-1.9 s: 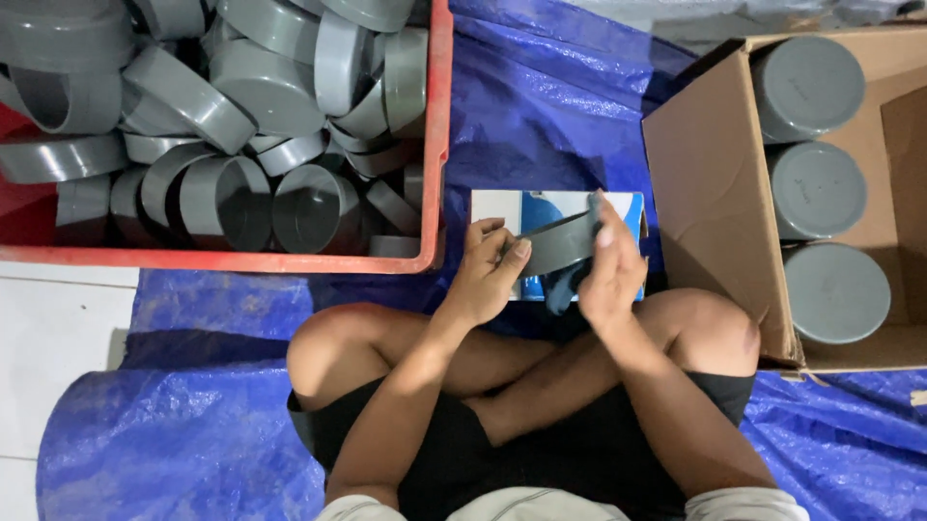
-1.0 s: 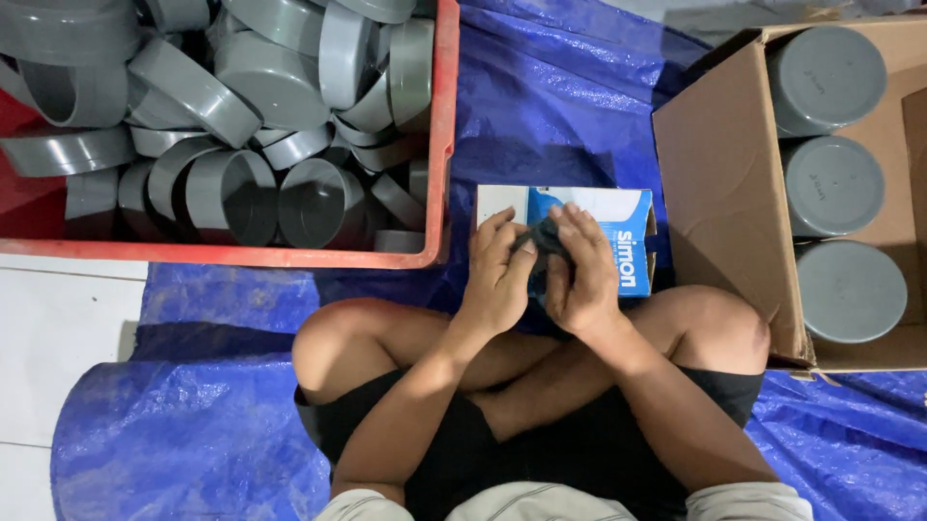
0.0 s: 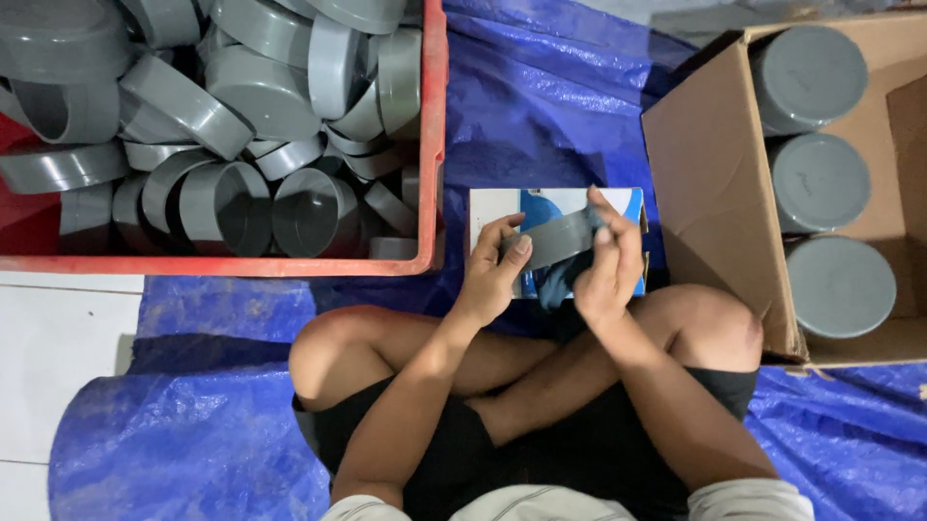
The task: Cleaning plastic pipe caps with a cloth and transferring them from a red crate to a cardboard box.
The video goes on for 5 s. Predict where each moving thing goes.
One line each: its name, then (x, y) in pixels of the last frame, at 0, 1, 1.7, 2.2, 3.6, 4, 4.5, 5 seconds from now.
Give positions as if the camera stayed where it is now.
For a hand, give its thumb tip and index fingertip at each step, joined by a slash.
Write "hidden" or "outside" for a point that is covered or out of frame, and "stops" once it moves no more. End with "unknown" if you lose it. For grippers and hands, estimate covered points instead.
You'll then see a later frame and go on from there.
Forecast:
grey plastic pipe cap: (556, 237) (554, 236) (553, 227) (549, 225) (539, 230) (554, 226) (540, 234) (529, 236)
left hand: (526, 240)/(522, 243) (530, 264)/(547, 234) (533, 255)/(551, 227) (532, 253)/(537, 222) (538, 254)/(527, 213) (533, 253)/(518, 218) (534, 254)/(543, 221) (536, 258)/(531, 219)
right hand: (610, 231)/(593, 213) (605, 225)/(588, 195) (603, 224)/(587, 201) (599, 221)/(596, 186) (568, 245)/(564, 210) (613, 222)/(598, 194) (575, 242)/(563, 212) (544, 261)/(539, 224)

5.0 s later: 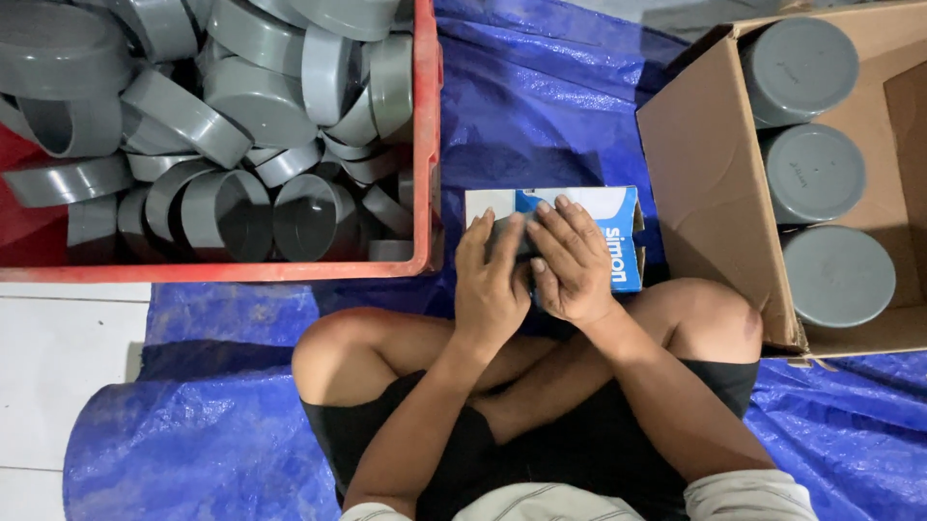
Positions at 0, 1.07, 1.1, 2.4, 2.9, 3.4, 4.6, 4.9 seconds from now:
grey plastic pipe cap: (517, 234) (535, 218) (535, 218) (529, 220) (538, 230) (543, 219) (539, 228) (538, 225)
dark teal cloth: (533, 272) (543, 271) (543, 272) (563, 279) (562, 284) (549, 294) (563, 286) (589, 225)
left hand: (526, 256)/(518, 218) (516, 245)/(508, 215) (516, 244)/(507, 214) (512, 236)/(481, 198) (536, 295)/(496, 195) (528, 274)/(499, 200) (547, 280)/(520, 221) (531, 279)/(506, 212)
right hand: (532, 259)/(526, 222) (578, 228)/(568, 189) (576, 230)/(568, 188) (586, 250)/(567, 221) (569, 241)/(561, 214) (557, 263)/(546, 242) (568, 207)/(557, 182) (528, 236)/(505, 224)

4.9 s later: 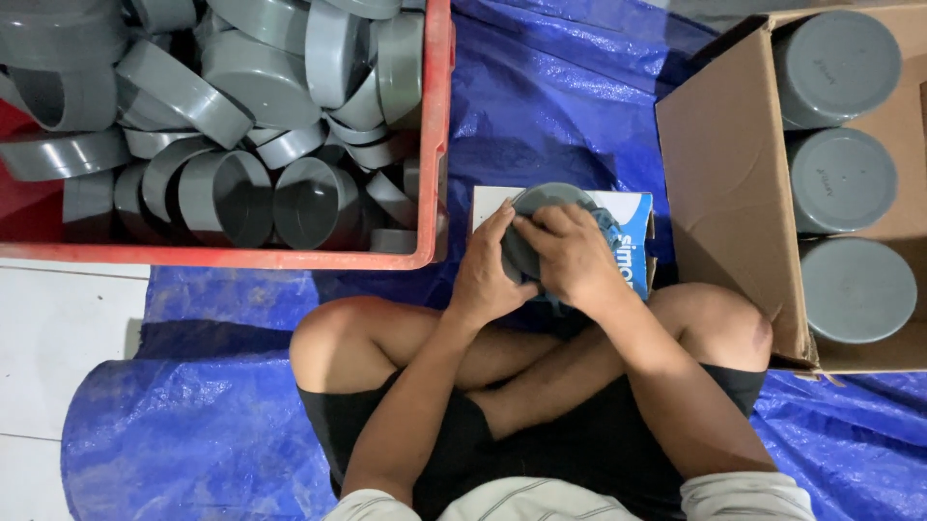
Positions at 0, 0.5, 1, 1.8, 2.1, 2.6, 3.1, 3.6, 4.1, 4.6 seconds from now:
dark teal cloth: (600, 229) (581, 298) (573, 300) (548, 307) (546, 302) (538, 300) (551, 289) (557, 284) (595, 224) (615, 208)
left hand: (535, 279)/(514, 210) (551, 284)/(520, 204) (551, 285)/(520, 203) (539, 279)/(517, 198) (539, 282)/(519, 199) (527, 280)/(516, 199) (534, 273)/(522, 202) (529, 271)/(524, 200) (531, 280)/(519, 198) (558, 286)/(541, 212)
right hand: (535, 237)/(512, 223) (577, 276)/(560, 282) (583, 240)/(577, 224) (545, 263)/(539, 260) (551, 246)/(543, 235) (525, 247)/(518, 241) (554, 207)/(547, 200) (576, 204)/(574, 194) (538, 294)/(535, 289) (566, 238)/(558, 225)

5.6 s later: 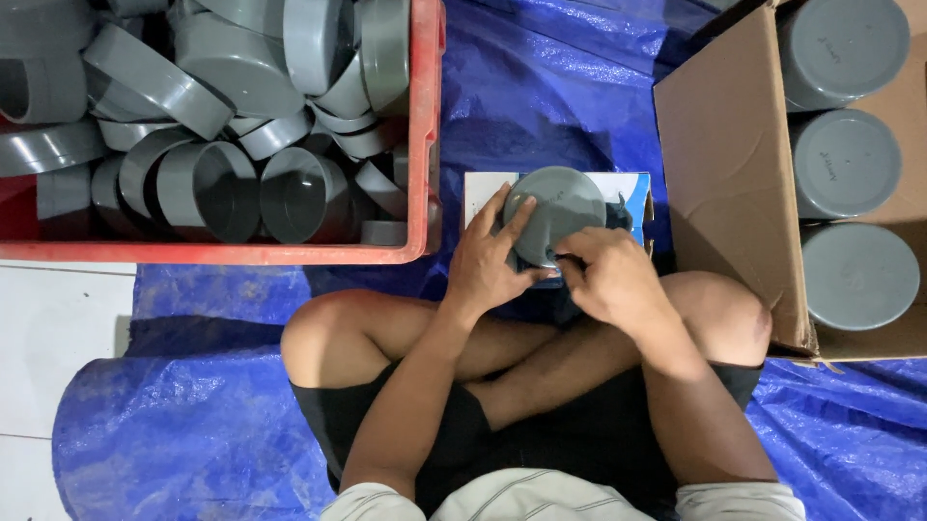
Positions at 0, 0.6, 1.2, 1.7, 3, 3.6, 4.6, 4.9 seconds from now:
grey plastic pipe cap: (553, 216) (550, 212) (543, 215) (535, 216) (613, 235) (851, 246) outside outside
dark teal cloth: (616, 220) (542, 290) (543, 282) (561, 267) hidden hidden (592, 222) (592, 222)
left hand: (552, 275)/(534, 197) (530, 269)/(510, 185) (527, 263)/(516, 188) (530, 260)/(506, 192) (586, 293)/(574, 223) (759, 309)/(776, 231) outside outside
right hand: (563, 265)/(558, 251) (534, 255)/(534, 253) (549, 199)/(549, 195) (590, 206)/(591, 199) (603, 294)/(624, 220) (767, 308)/(838, 236) outside outside

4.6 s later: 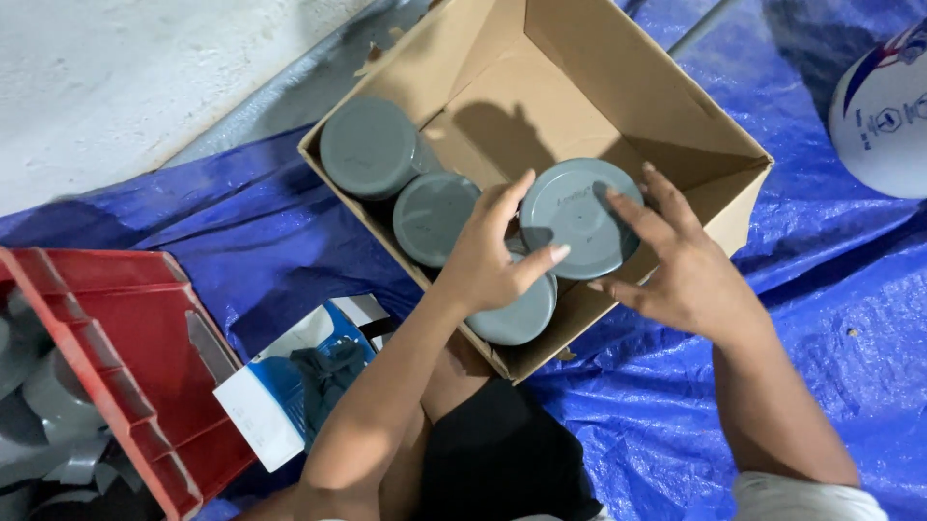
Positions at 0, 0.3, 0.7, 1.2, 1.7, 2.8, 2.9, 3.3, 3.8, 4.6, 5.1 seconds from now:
grey plastic pipe cap: (581, 219) (590, 199) (587, 204) (590, 237) (585, 226) (569, 220) stops
stack of grey pipe caps: (514, 304) (514, 304) (514, 304) (514, 304) (514, 304) (529, 297) (530, 284) (517, 296) (511, 300) (519, 302) (508, 295)
left hand: (561, 249)/(529, 174) (573, 237)/(548, 166) (570, 235)/(559, 173) (571, 228)/(571, 200) (562, 219)/(559, 223) (553, 244)/(551, 246) (557, 243)/(555, 245) (541, 254)/(549, 253) (562, 237)/(559, 238) (563, 246)/(565, 243) (556, 247)/(567, 233)
right hand: (602, 293)/(608, 190) (611, 257)/(598, 163) (606, 244)/(585, 160) (602, 253)/(573, 190) (613, 244)/(577, 190) (530, 265)/(537, 260) (533, 252)/(541, 258) (525, 323)/(544, 255) (519, 319)/(535, 260) (539, 307)/(528, 270) (540, 299)/(518, 256)

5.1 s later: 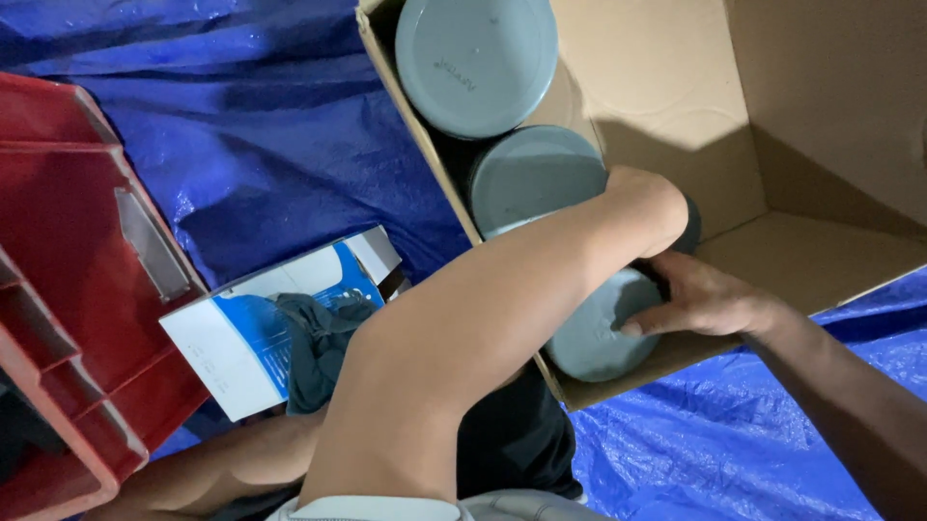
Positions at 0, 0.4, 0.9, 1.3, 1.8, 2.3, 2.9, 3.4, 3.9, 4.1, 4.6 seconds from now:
stack of grey pipe caps: (603, 326) (606, 315) (593, 336) (600, 332) (604, 334) (620, 338) (623, 331) (619, 326) (617, 331) (615, 337) (540, 410)
left hand: (643, 256)/(654, 236) (673, 219)/(666, 226) (631, 285)/(625, 283) (587, 289)/(606, 272) (581, 296)/(591, 280) (595, 329)/(642, 261) (561, 359)/(640, 266) (573, 378)/(619, 281) (573, 383)/(616, 290) (574, 381)/(612, 299) (476, 404)/(462, 338)
right hand: (629, 332)/(599, 256) (617, 311)/(608, 252) (589, 329)/(595, 277) (603, 318)/(595, 255) (603, 364)/(611, 255) (616, 386)/(621, 268) (614, 372)/(627, 246) (615, 365)/(636, 248) (613, 365)/(631, 254) (613, 366)/(630, 266) (498, 426)/(492, 342)

